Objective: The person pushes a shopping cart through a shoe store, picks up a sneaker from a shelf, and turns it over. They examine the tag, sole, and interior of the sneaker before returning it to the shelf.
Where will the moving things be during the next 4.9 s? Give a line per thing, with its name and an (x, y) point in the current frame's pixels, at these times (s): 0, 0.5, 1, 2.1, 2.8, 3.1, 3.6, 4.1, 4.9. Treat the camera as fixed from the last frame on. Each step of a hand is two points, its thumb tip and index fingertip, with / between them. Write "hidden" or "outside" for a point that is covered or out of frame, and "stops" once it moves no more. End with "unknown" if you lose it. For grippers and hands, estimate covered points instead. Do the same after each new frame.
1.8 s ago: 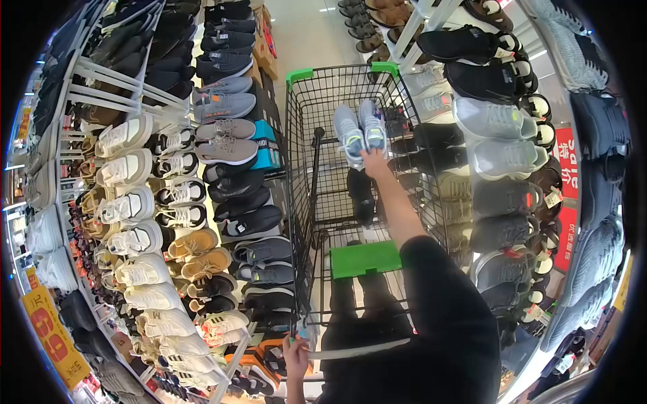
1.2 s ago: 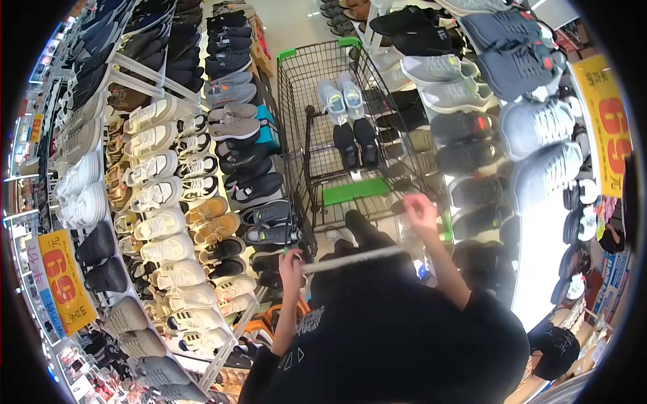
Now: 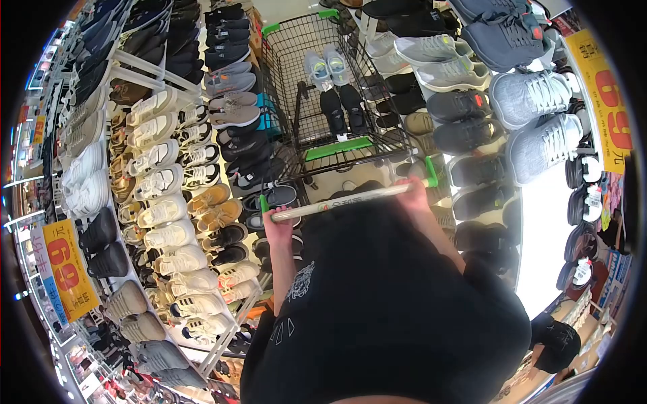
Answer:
shopping cart with green trim: (332, 121) (326, 115) (318, 104) (308, 74) (303, 47) (301, 44) (305, 34) (297, 25) (292, 29)
left hand: (271, 209)/(274, 209) (259, 206)/(263, 207) (263, 185)/(268, 186) (268, 137)/(269, 137) (257, 100)/(262, 96) (256, 90)/(260, 88) (250, 76)/(259, 82) (245, 69)/(258, 77) (252, 74)/(262, 80)
right hand: (409, 173)/(408, 179) (400, 169)/(396, 176) (404, 136)/(400, 145) (385, 93)/(389, 104) (368, 58)/(372, 67) (364, 51)/(369, 59) (356, 43)/(355, 48) (351, 96)/(342, 103) (521, 182)/(518, 156)

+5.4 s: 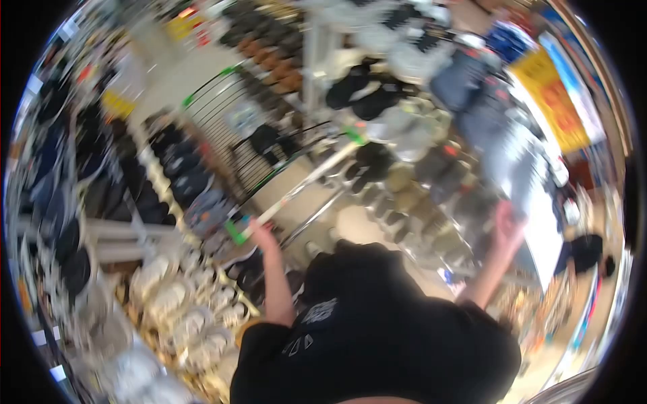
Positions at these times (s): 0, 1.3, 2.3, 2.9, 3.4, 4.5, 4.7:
light grey sneaker with neon tongue: (526, 180) (525, 196) (543, 202) (455, 179) (326, 223) (287, 155) (287, 164)
left hand: (250, 219)/(259, 218) (369, 336)/(483, 304) outside/(567, 338) (342, 202)/(376, 189) (289, 239)/(317, 225) (271, 168)/(277, 154) (267, 174)/(278, 157)
right hand: (526, 215)/(513, 207) (528, 238)/(519, 227) (527, 245)/(526, 228) (515, 219)/(497, 181) (353, 150)/(331, 154) (345, 162)/(338, 164) (344, 154)/(313, 151)

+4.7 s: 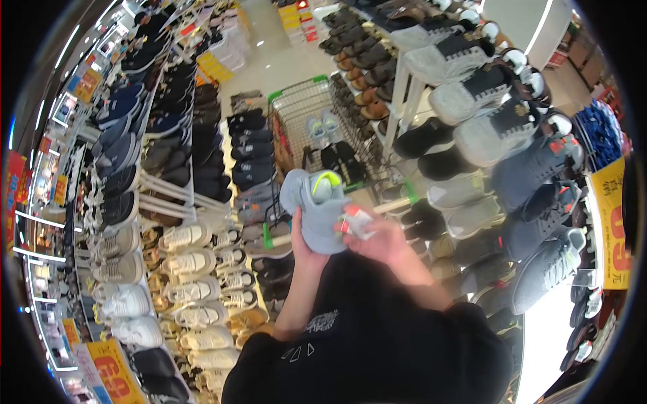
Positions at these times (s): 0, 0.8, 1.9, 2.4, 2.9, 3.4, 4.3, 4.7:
light grey sneaker with neon tongue: (316, 209) (308, 194) (256, 202) (265, 185) (268, 197) (291, 202) (323, 208) (336, 229)
left hand: (299, 210)/(317, 196) (287, 195)/(309, 180) (250, 206)/(273, 179) (253, 201)/(276, 180) (280, 229)/(254, 203) (284, 225)/(284, 200) (302, 240)/(267, 204) (290, 232)/(279, 220)
right hand: (370, 223)/(344, 208) (359, 201)/(342, 196) (339, 226)/(338, 235) (305, 258)/(301, 193) (354, 239)/(347, 207) (348, 235)/(339, 202) (381, 209)/(386, 177) (388, 212)/(391, 175)

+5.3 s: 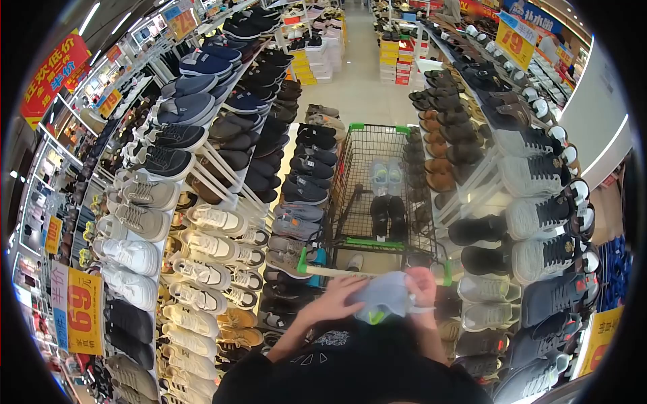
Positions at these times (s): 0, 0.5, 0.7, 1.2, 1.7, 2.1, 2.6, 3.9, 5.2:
light grey sneaker with neon tongue: (382, 297) (377, 292) (376, 294) (372, 256) (383, 252) (385, 250) (389, 247) (389, 266) (366, 285)
left hand: (361, 306)/(367, 279) (356, 305)/(353, 288) (357, 309)/(354, 287) (374, 276)/(361, 260) (385, 281)/(375, 265) (384, 278)/(378, 267) (384, 283)/(378, 266) (376, 302)/(372, 277) (359, 299)/(369, 281)
right hand: (405, 279)/(408, 273) (399, 284)/(401, 275) (400, 281)/(402, 272) (397, 285)/(397, 268) (405, 278)/(393, 280) (402, 280)/(390, 279) (394, 293)/(392, 276) (408, 298)/(396, 279) (397, 307)/(384, 291)

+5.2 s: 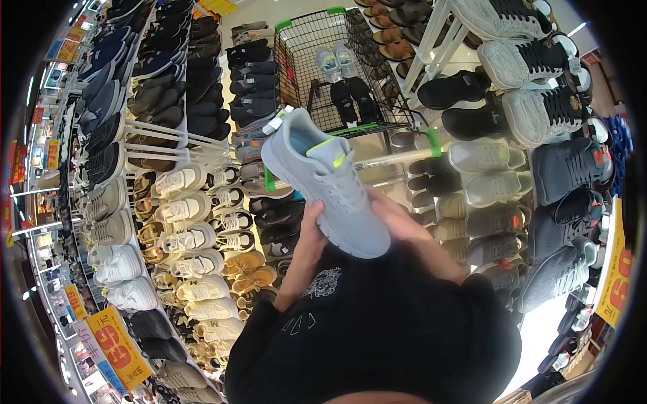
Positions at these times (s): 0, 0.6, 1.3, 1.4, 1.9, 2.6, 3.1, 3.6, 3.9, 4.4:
light grey sneaker with neon tongue: (329, 184) (335, 181) (350, 209) (350, 207) (349, 206) (340, 210) (351, 205) (325, 168) (340, 169) (358, 185)
left hand: (322, 204)/(334, 177) (334, 207)/(315, 177) (337, 241)/(308, 171) (326, 238)/(305, 175) (333, 228)/(339, 223) (326, 238)/(310, 194) (352, 228)/(330, 192) (293, 209)/(264, 190) (289, 210)/(280, 189) (292, 196)/(313, 186)
right hand: (374, 202)/(356, 184) (352, 221)/(365, 166) (366, 232)/(381, 164) (368, 230)/(384, 161) (364, 227)/(385, 161) (362, 233)/(373, 158) (369, 225)/(366, 158) (378, 202)/(373, 190) (378, 205)/(384, 143) (396, 182)/(408, 142)

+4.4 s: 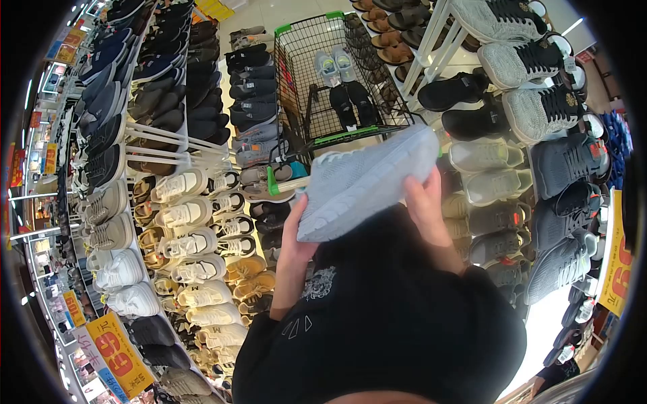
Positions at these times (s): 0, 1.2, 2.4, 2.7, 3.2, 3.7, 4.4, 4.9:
light grey sneaker with neon tongue: (366, 184) (381, 153) (361, 183) (356, 189) (340, 200) (343, 201) (346, 194) (352, 189)
left hand: (299, 197)/(320, 187) (372, 243)/(338, 211) (354, 239)/(333, 181) (350, 257)/(316, 178) (330, 171)/(315, 151) (339, 173)/(322, 152) (333, 172)/(320, 150) (343, 174)/(327, 147)
right hand: (404, 180)/(414, 141) (378, 215)/(361, 176) (385, 137)/(377, 131) (367, 152)/(368, 140) (347, 171)/(344, 159) (349, 171)/(347, 158) (352, 169)/(350, 149) (362, 168)/(360, 145)

